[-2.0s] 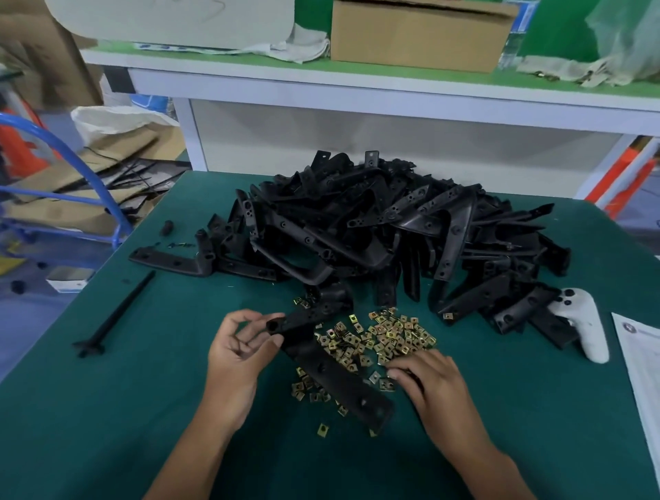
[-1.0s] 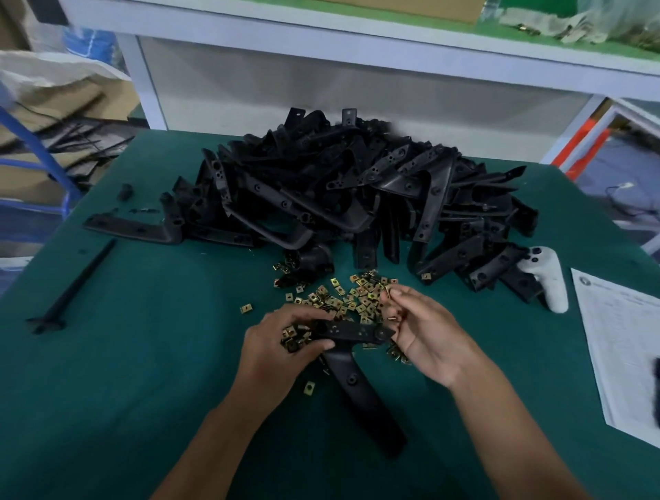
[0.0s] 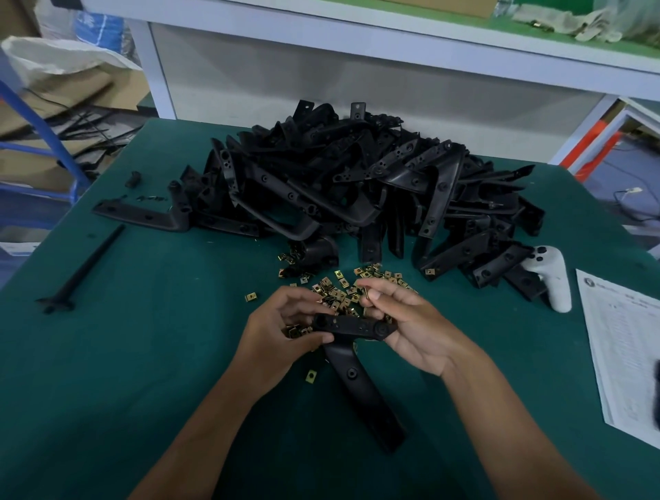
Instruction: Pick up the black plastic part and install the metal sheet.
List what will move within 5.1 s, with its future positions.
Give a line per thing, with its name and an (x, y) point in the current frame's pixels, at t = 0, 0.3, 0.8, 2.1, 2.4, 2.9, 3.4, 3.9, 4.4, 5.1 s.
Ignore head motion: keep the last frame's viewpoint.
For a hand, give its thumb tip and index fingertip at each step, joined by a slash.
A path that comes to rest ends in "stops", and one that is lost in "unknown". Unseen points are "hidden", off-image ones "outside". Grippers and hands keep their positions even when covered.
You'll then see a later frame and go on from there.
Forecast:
black plastic bracket: (353, 375) (355, 378) (348, 378) (345, 378) (345, 377) (337, 378) (327, 377) stops
small brass metal clip: (366, 293) (356, 303) (335, 310) (334, 320) (335, 317) (328, 316) (307, 321) stops
small brass metal clip: hidden hidden hidden hidden hidden hidden (406, 296) (380, 301) (364, 308) (337, 311)
left hand: (335, 337)/(319, 298) (332, 343)/(327, 315) (332, 337)/(326, 308) (330, 332)/(327, 310) (330, 330)/(327, 306) (325, 324)/(327, 308) (331, 337)/(323, 302) stops
right hand: (366, 294)/(355, 289) (356, 302)/(348, 299) (335, 307)/(335, 307) (334, 311)/(336, 320) (359, 296)/(340, 304) (406, 323)/(393, 297) (407, 294)/(395, 303) (379, 302)/(361, 299) (363, 310)/(358, 305) (335, 306)/(333, 310)

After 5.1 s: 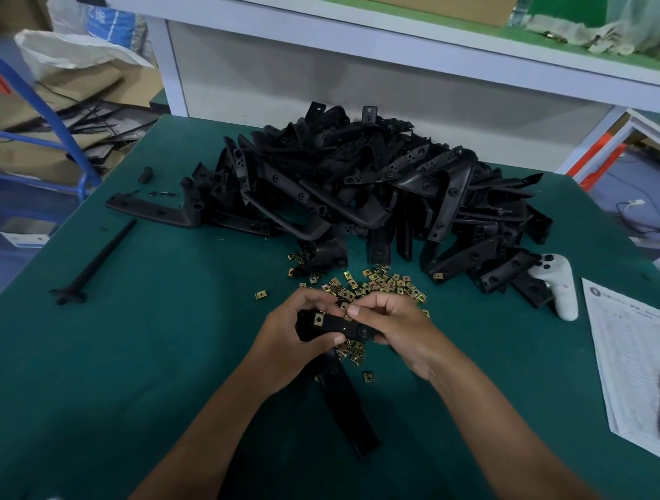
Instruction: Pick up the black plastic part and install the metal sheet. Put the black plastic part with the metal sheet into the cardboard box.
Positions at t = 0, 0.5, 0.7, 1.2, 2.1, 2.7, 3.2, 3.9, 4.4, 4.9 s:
black plastic bracket: (335, 379) (335, 379) (335, 378) (334, 378) (342, 372) outside hidden hidden hidden hidden
black plastic bracket: (456, 185) (456, 185) (456, 185) (456, 185) (456, 185) (456, 185) (456, 185) (456, 185) (439, 191) (311, 303)
small brass metal clip: (319, 320) (319, 320) (318, 319) (318, 316) (317, 317) outside hidden hidden hidden hidden
small brass metal clip: (348, 311) (348, 312) (348, 311) (348, 317) (349, 320) outside hidden hidden hidden hidden
left hand: (342, 335)/(337, 300) (342, 334)/(336, 299) (341, 333)/(334, 298) (338, 333)/(330, 299) (344, 331)/(334, 303) outside outside (298, 292)/(317, 316) (306, 288)/(320, 317) (336, 307)/(307, 262)
right hand: (345, 306)/(344, 310) (348, 309)/(346, 313) (348, 308)/(344, 311) (349, 302)/(344, 314) (372, 328)/(365, 329) outside outside (430, 252)/(438, 259) (428, 212)/(439, 215) (361, 339)/(357, 325)

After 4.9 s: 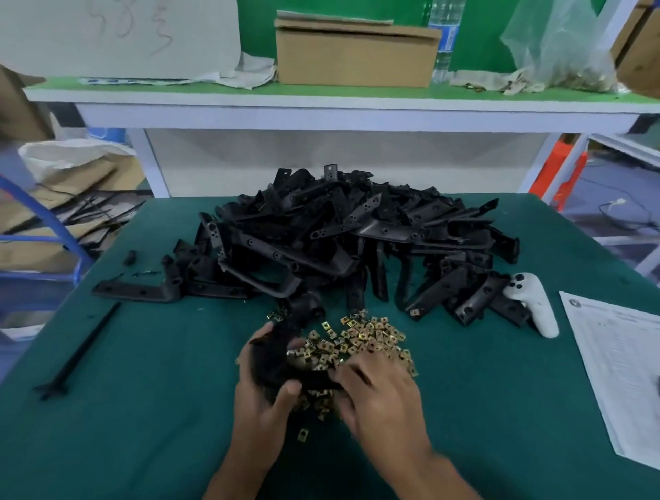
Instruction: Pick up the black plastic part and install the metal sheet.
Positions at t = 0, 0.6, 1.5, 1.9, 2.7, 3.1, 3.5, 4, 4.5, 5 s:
black plastic bracket: (278, 366) (286, 401) (321, 429) (321, 431) (319, 437) (323, 435) (322, 436) (324, 432) (324, 432) (330, 430)
small brass metal clip: hidden (367, 348) (357, 349) (349, 349) (334, 350) (319, 358) (321, 357) (315, 361) (313, 370) (315, 370)
left hand: (300, 367)/(275, 324) (268, 344)/(271, 338) (315, 379)/(314, 361) (319, 376)/(317, 357) (318, 382)/(309, 366) (319, 390)/(313, 367) (319, 387)/(314, 364) (316, 385)/(311, 362) stops
right hand: (339, 394)/(332, 380) (366, 368)/(359, 336) (357, 354)/(352, 350) (351, 354)/(340, 343) (336, 346)/(330, 344) (322, 352)/(318, 353) (323, 348)/(318, 351) (319, 349)/(313, 355) (317, 364)/(316, 368) (384, 365)/(367, 334)

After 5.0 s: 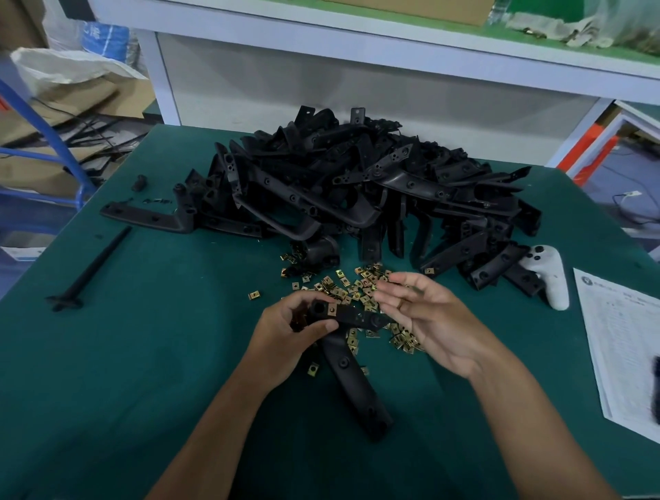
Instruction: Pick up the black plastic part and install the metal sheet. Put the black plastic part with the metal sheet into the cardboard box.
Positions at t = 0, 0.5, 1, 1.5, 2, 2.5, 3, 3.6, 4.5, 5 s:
black plastic bracket: (344, 365) (343, 363) (342, 363) (342, 363) (341, 366) (341, 358) (403, 373) outside hidden hidden
black plastic bracket: (457, 252) (457, 252) (457, 252) (457, 252) (457, 252) (457, 252) (457, 252) (457, 252) (462, 250) (481, 228)
small brass metal clip: (332, 309) (331, 307) (326, 309) (327, 309) (328, 310) (323, 306) (379, 316) outside hidden hidden
small brass metal clip: hidden (391, 296) (366, 301) (358, 302) (356, 306) (351, 309) (414, 321) outside hidden hidden
left hand: (334, 321)/(334, 302) (336, 316)/(331, 297) (337, 324)/(331, 300) (338, 325)/(332, 301) (338, 325)/(332, 301) (332, 320)/(326, 298) (387, 334)/(382, 310) outside (283, 294)/(297, 303) (293, 296)/(301, 304)
right hand: (399, 314)/(385, 282) (396, 292)/(385, 297) (369, 297)/(366, 294) (362, 297)/(354, 295) (357, 299)/(349, 297) (353, 319)/(346, 305) (412, 334)/(410, 313) outside (432, 264)/(441, 260) (447, 264)/(445, 252)

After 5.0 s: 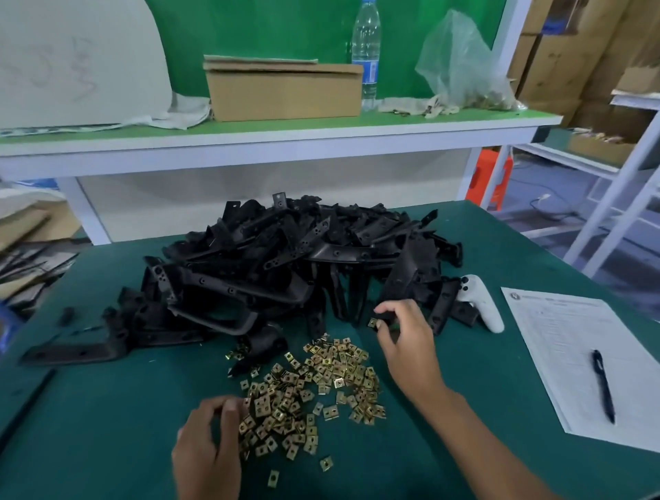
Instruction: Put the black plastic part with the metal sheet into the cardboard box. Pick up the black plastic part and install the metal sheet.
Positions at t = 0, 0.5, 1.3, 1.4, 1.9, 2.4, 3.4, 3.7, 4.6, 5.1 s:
black plastic bracket: (404, 278) (252, 355) (240, 410) (258, 413) (270, 457) (274, 476) (270, 479) (272, 480) (265, 464) (265, 476)
small brass metal clip: hidden hidden hidden (309, 408) (317, 374) (287, 376) (270, 408) (274, 412) (259, 409) (261, 418)
small brass metal clip: hidden hidden hidden hidden hidden hidden hidden hidden (328, 425) (316, 384)
left hand: (230, 407)/(245, 409) (261, 413)/(257, 385) (193, 402)/(191, 387) (213, 405)/(220, 390) (261, 416)/(262, 397) (278, 432)/(272, 401) (280, 432)/(257, 409) (283, 435)/(260, 412) (263, 421)/(257, 399) (277, 435)/(258, 411)
right hand: (381, 322)/(376, 312) (327, 384)/(310, 380) (302, 414)/(302, 390) (310, 403)/(308, 397) (321, 367)/(309, 371) (288, 375)/(279, 373) (272, 401)/(273, 404) (277, 402)/(272, 405) (326, 430)/(323, 417) (317, 380)/(317, 381)

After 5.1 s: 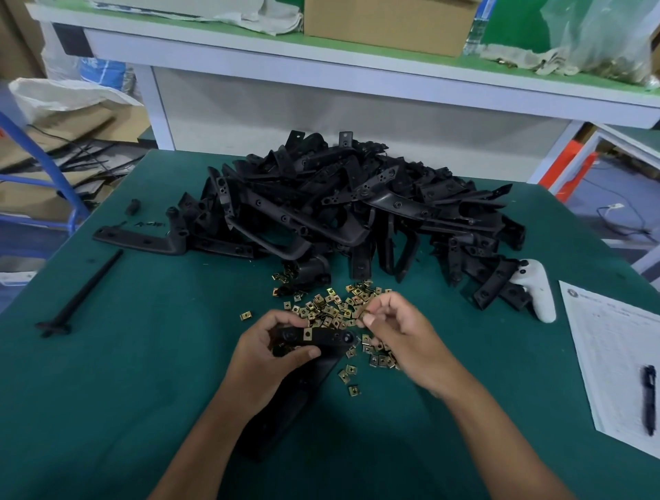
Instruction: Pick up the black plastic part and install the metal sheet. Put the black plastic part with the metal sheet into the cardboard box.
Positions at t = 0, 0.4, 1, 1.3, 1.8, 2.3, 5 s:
small brass metal clip: (362, 319) (350, 311) (332, 324) (332, 324) (332, 333) (337, 338) hidden
left hand: (321, 352)/(304, 328) (320, 348)/(301, 328) (322, 349)/(302, 328) (318, 346)/(300, 327) (317, 348)/(301, 329) (321, 354)/(309, 331) (301, 280)/(305, 278)
right hand: (364, 316)/(364, 316) (354, 305)/(342, 307) (332, 319)/(327, 317) (337, 318)/(329, 322) (338, 324)/(330, 327) (335, 355)/(334, 331) (408, 300)/(406, 280)

